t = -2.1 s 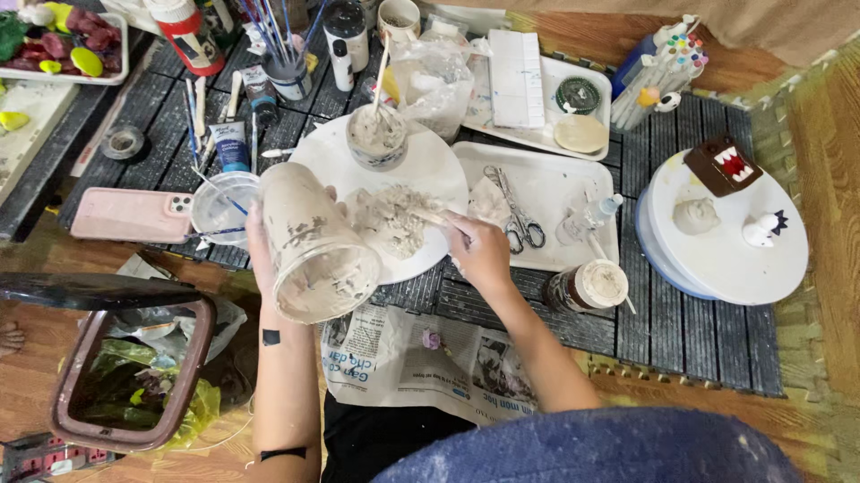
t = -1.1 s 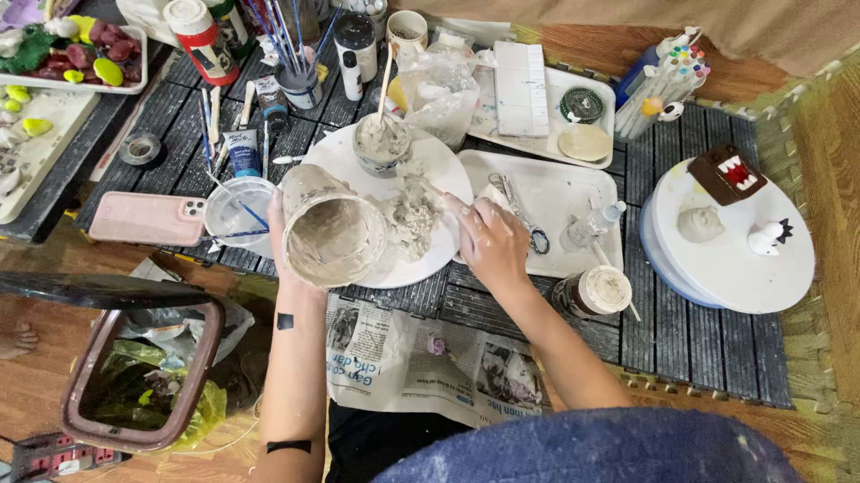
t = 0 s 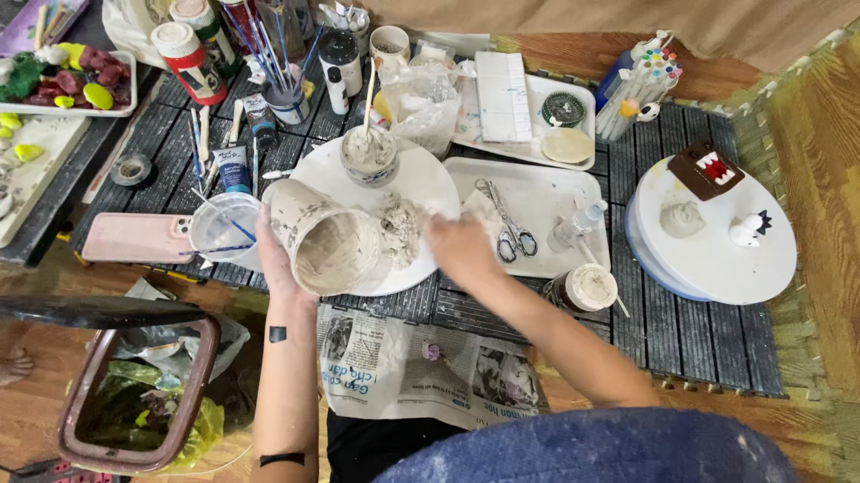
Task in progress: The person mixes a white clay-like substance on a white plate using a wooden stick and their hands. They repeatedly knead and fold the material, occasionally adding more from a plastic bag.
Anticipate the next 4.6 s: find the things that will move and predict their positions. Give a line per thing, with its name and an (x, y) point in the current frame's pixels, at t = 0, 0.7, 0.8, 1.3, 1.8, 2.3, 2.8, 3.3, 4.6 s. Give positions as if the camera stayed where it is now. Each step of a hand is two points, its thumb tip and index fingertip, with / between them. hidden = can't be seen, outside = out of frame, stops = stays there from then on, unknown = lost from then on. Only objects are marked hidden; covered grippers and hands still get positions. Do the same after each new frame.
tall clay-smeared plastic cup: (324, 237) (334, 229) (339, 227) (334, 202) (341, 201) (339, 181) (349, 184) (322, 179) (461, 199)
flat wooden sculpting stick: (452, 223) (494, 234) (490, 245) (356, 199) hidden hidden hidden (422, 221) hidden
left hand: (260, 203)/(302, 189) (277, 190)/(318, 174) (280, 189)/(320, 172) (284, 174)/(328, 166) (287, 161)/(327, 153) (291, 161)/(315, 154) (287, 163)/(280, 166) (244, 159)/(287, 135) (396, 187)/(449, 207)
right hand: (441, 230)/(433, 221) (539, 229)/(515, 238) (521, 252)/(505, 240) (354, 200)/(340, 183) (380, 214)/(358, 193) (382, 215)/(377, 201) (401, 224)/(389, 205) (457, 240)/(441, 227) (451, 228)/(504, 164)

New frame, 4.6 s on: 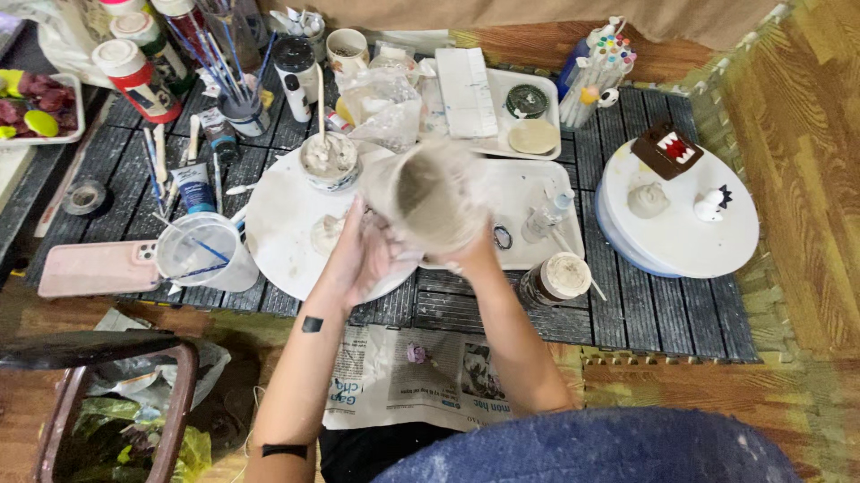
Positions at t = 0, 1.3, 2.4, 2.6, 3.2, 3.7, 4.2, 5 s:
tall clay-smeared plastic cup: (425, 199) (514, 155) stops
flat wooden sculpting stick: hidden (411, 206) (384, 221) (377, 228) (361, 234) (358, 237) (362, 209) (349, 219)
lump of white clay: (329, 235) (329, 235) (307, 245) (289, 244) (293, 250) (295, 256) (290, 248) (281, 265)
left hand: (360, 192)/(416, 207) (352, 313)/(350, 296) (347, 306)/(322, 279) (347, 305)/(323, 278) (348, 307)/(314, 280) stops
right hand: (419, 228)/(464, 161) (432, 219)/(437, 209) (407, 206)/(404, 210) (384, 224)/(383, 225) (359, 235)/(357, 231) (356, 228)/(355, 226) (359, 205)/(358, 199) (353, 211)/(348, 203)

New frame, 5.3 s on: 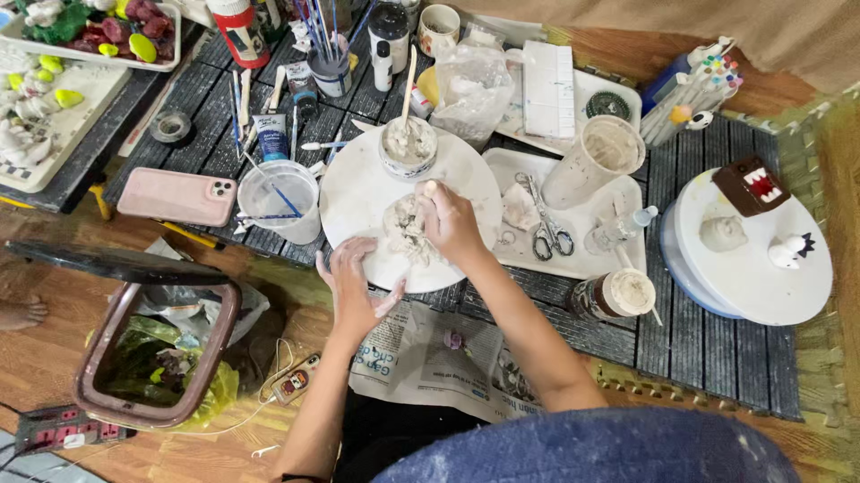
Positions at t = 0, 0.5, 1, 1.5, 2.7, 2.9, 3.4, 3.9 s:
flat wooden sculpting stick: (427, 197) (440, 203) (434, 194) (435, 207) (472, 196) (482, 198) (478, 207) (474, 216)
lump of white clay: (410, 228) (414, 225) (417, 231) (413, 232) (423, 238) (435, 230) (417, 234) (429, 236)
left hand: (407, 281)/(373, 247) (407, 283)/(373, 247) (407, 283)/(373, 247) (406, 288)/(372, 251) (359, 252)/(355, 229) (369, 249)/(353, 224) (366, 252)/(358, 229) (366, 255)/(359, 236)
right hand: (426, 200)/(422, 190) (440, 211)/(436, 207) (440, 197)/(430, 186) (433, 210)/(428, 202) (499, 169)/(490, 179) (510, 178)/(500, 183) (433, 208)/(433, 204) (488, 201)/(481, 212)

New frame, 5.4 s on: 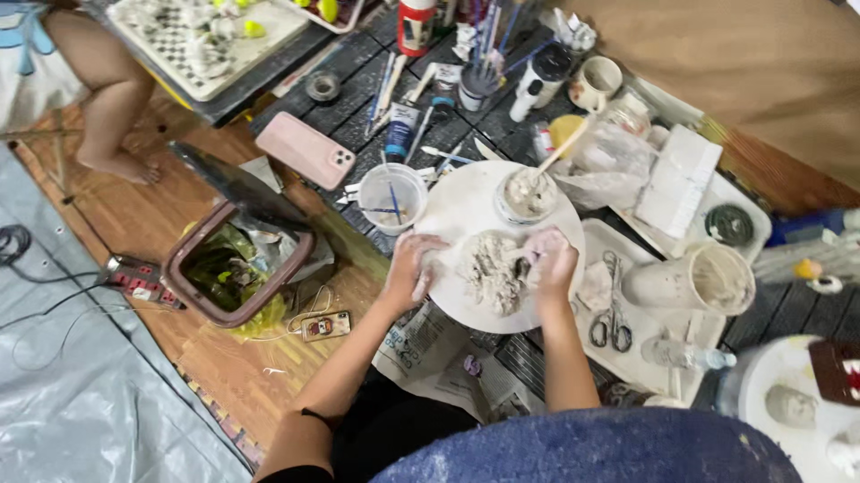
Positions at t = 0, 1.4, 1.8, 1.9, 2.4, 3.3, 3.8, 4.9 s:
lump of white clay: (493, 270) (483, 266) (479, 259) (479, 259) (471, 248) (496, 246) (483, 246) (482, 253)
round white turntable plate: (499, 247) (478, 237) (472, 229) (471, 231) (474, 221) (467, 230) stops
left hand: (433, 268)/(443, 245) (410, 262)/(419, 242) (408, 260)/(418, 240) (406, 258)/(416, 239) (411, 259)/(418, 237) (435, 297)/(438, 281) (438, 289)/(441, 274) (423, 283)/(431, 268)
right hand: (557, 239)/(539, 249) (558, 242)/(543, 248) (546, 232)/(539, 240) (549, 231)/(539, 239) (507, 231)/(506, 229) (549, 233)/(544, 231) (503, 217)/(500, 218) (523, 251)/(523, 234)

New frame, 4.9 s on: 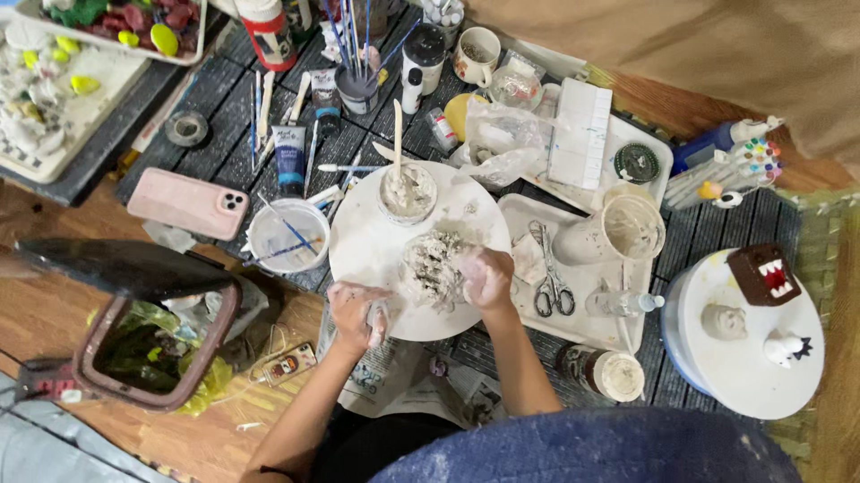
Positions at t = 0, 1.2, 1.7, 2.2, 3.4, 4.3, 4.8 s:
flat wooden sculpting stick: hidden hidden hidden (472, 256) (429, 296) (421, 292) (419, 292)
left hand: (383, 311)/(387, 294) (382, 312)/(389, 294) (381, 298)/(377, 272) (411, 306)/(408, 288) (427, 322)/(426, 302) (415, 315)/(408, 312) (414, 315)/(402, 314)
right hand: (476, 258)/(472, 242) (458, 231)/(457, 223) (455, 229)/(452, 214) (516, 276)/(487, 260) (439, 298)/(427, 287) (435, 272)/(429, 264) (447, 263)/(431, 253)

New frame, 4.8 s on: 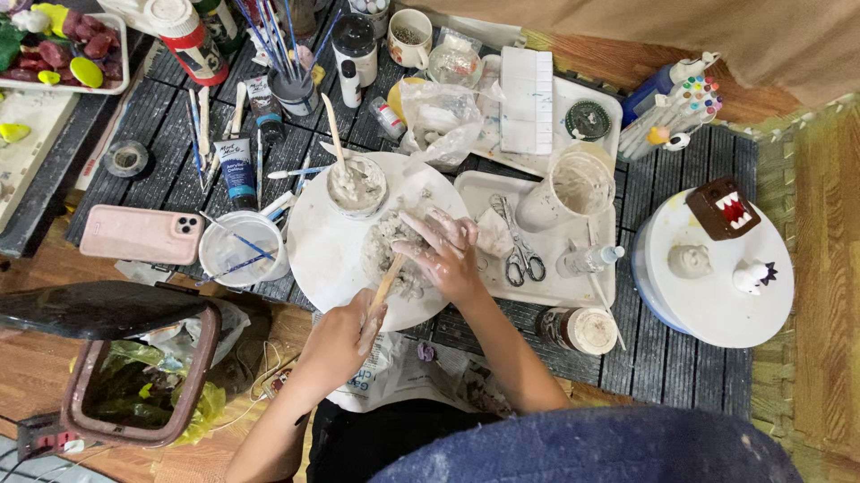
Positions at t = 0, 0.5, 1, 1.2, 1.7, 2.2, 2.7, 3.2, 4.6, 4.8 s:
flat wooden sculpting stick: (386, 284) (352, 269) (341, 266) (340, 267) (333, 269) (334, 261) (304, 259) (349, 279) (358, 261) (368, 282)
left hand: (383, 308)/(372, 308) (351, 309)/(345, 306) (350, 300)/(343, 298) (351, 296)/(341, 296) (345, 296)/(332, 298) (343, 289)/(329, 294) (327, 285)/(315, 294) (360, 312)/(354, 309) (343, 274)/(340, 264) (354, 281)/(350, 273)
right hand: (413, 252)/(395, 245) (424, 244)/(418, 234) (425, 247)/(404, 230) (417, 271)/(406, 246) (449, 250)/(442, 219) (463, 262)/(463, 226) (463, 293)/(449, 274) (467, 286)/(460, 264) (463, 256)/(493, 223) (460, 258)/(477, 232)

